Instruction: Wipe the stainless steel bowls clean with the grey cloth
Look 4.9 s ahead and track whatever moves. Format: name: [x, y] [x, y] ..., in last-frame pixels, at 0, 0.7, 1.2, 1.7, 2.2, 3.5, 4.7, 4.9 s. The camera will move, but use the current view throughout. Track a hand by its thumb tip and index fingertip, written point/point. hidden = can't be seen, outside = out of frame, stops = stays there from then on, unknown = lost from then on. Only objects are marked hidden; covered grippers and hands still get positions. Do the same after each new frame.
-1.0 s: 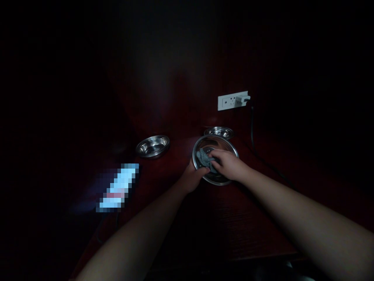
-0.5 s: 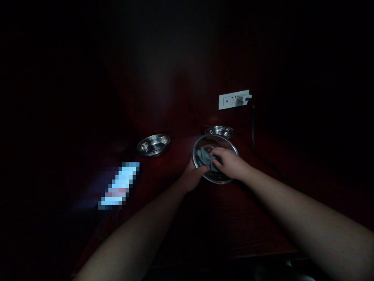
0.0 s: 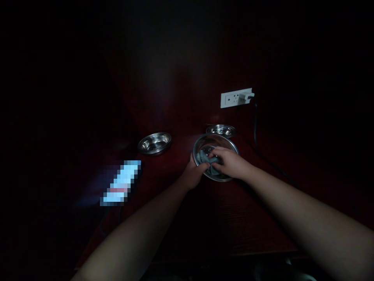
right hand: [213, 164]/[209, 160] [213, 162]/[210, 159] [214, 161]/[210, 158] [214, 161]/[210, 158] [212, 164]/[208, 160] [211, 167]/[207, 164] [210, 168]/[206, 166] [210, 168]/[207, 167]

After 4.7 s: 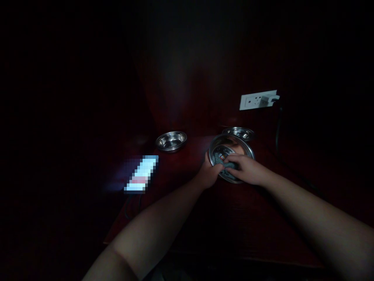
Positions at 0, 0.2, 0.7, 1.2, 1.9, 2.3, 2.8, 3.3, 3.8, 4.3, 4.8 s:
large stainless steel bowl: [231, 158] [231, 158] [232, 158] [232, 158] [224, 155] [225, 156] [226, 156] [227, 157] stops
grey cloth: [225, 165] [225, 165] [226, 166] [227, 170] [227, 154] [228, 153] [226, 163] [224, 166] stops
left hand: [223, 166]/[217, 150] [223, 166]/[216, 149] [223, 166]/[217, 149] [221, 165]/[217, 151] [216, 161]/[210, 149] [215, 160]/[211, 149] [217, 159]/[213, 149] stops
right hand: [227, 169]/[223, 166] [227, 170]/[224, 168] [227, 171]/[224, 173] [227, 171]/[226, 174] [231, 157]/[230, 157] [235, 154]/[233, 152] [232, 165]/[231, 166] [228, 169]/[229, 170] [227, 170]/[227, 171] stops

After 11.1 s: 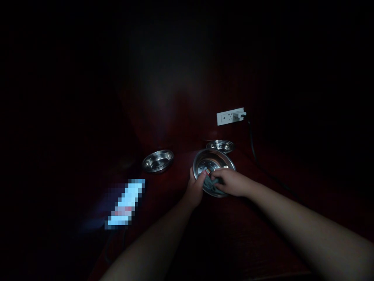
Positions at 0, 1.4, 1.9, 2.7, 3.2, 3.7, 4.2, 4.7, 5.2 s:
large stainless steel bowl: [214, 173] [213, 171] [212, 171] [213, 170] [211, 170] [211, 169] [213, 170] [227, 181] [221, 179]
grey cloth: [211, 183] [212, 177] [211, 181] [210, 184] [210, 181] [210, 178] [208, 181] [215, 182] [215, 172]
left hand: [203, 171]/[201, 165] [207, 178]/[201, 164] [203, 177]/[199, 164] [202, 176]/[197, 162] [201, 175]/[198, 163] [200, 172]/[198, 165] [199, 172]/[200, 167] [212, 175]/[216, 173] [207, 179]/[211, 173]
right hand: [216, 185]/[213, 183] [216, 175]/[211, 173] [216, 181]/[214, 180] [214, 186]/[212, 185] [217, 181]/[216, 182] [220, 179]/[215, 178] [216, 185]/[215, 183] [213, 180]/[210, 179] [224, 170]/[219, 171]

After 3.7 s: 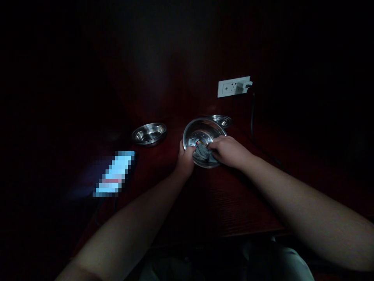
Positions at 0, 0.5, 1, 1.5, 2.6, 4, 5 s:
large stainless steel bowl: [205, 143] [207, 144] [220, 155] [214, 153] [210, 149] [212, 152] [212, 152]
grey cloth: [203, 152] [200, 155] [208, 156] [208, 147] [202, 158] [205, 148] [204, 154]
left hand: [193, 146]/[192, 139] [192, 146]/[194, 141] [206, 149]/[209, 147] [200, 153]/[204, 148] [196, 149]/[197, 146] [200, 151]/[201, 144] [200, 151]/[200, 140]
right hand: [212, 154]/[208, 153] [208, 159]/[207, 158] [206, 153]/[203, 153] [218, 145]/[213, 146] [207, 162]/[201, 161] [209, 150]/[205, 148] [208, 157]/[201, 151]

